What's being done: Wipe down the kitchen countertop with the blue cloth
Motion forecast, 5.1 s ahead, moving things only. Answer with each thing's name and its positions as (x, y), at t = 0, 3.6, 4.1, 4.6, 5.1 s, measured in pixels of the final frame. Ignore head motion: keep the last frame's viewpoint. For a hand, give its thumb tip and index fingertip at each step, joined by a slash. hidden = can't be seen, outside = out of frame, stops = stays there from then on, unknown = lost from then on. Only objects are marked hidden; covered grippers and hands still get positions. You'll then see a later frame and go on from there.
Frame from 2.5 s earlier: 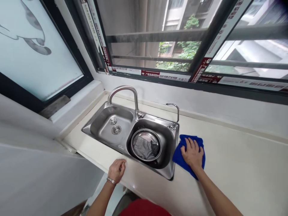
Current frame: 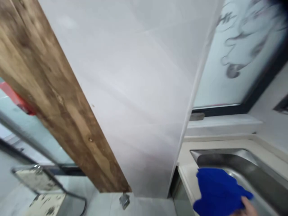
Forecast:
blue cloth: hidden outside hidden (189, 6) (165, 132)

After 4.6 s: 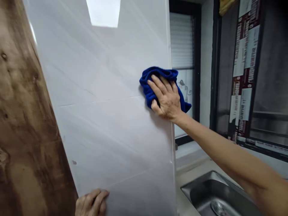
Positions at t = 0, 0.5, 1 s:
blue cloth: (162, 89) (161, 177) (129, 164)
left hand: (101, 195)/(106, 193) (103, 196)/(107, 193) (83, 208)/(79, 199)
right hand: (151, 102)/(147, 82) (156, 191)/(147, 181) (128, 183)/(114, 175)

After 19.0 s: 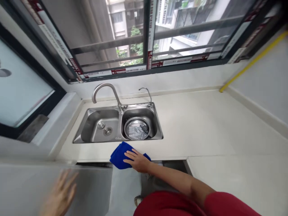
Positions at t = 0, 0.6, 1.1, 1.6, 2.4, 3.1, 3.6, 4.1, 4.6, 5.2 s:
blue cloth: (126, 156) (180, 142) (177, 121) (171, 124) (161, 111) (157, 104) (159, 109) (157, 104) (158, 105) (181, 112)
left hand: (86, 176)/(87, 169) (110, 143)/(105, 141) stops
right hand: (132, 165)/(124, 161) (184, 145)/(179, 137) (175, 123)/(177, 117) (167, 130)/(167, 122) (157, 116)/(157, 108) (154, 107)/(153, 104) (156, 113)/(154, 109) (154, 108)/(152, 104) (155, 108)/(153, 104) (177, 115)/(176, 110)

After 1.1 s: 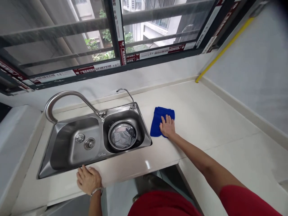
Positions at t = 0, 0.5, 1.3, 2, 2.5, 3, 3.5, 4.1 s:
blue cloth: (162, 121) (157, 126) (145, 113) (140, 104) (143, 111) (139, 105) (141, 106) (164, 111)
right hand: (160, 124)/(162, 117) (154, 134)/(153, 125) (141, 119)/(140, 110) (137, 109)/(135, 105) (140, 115)/(138, 110) (137, 110)/(134, 105) (138, 110)/(136, 105) (161, 115)/(160, 109)

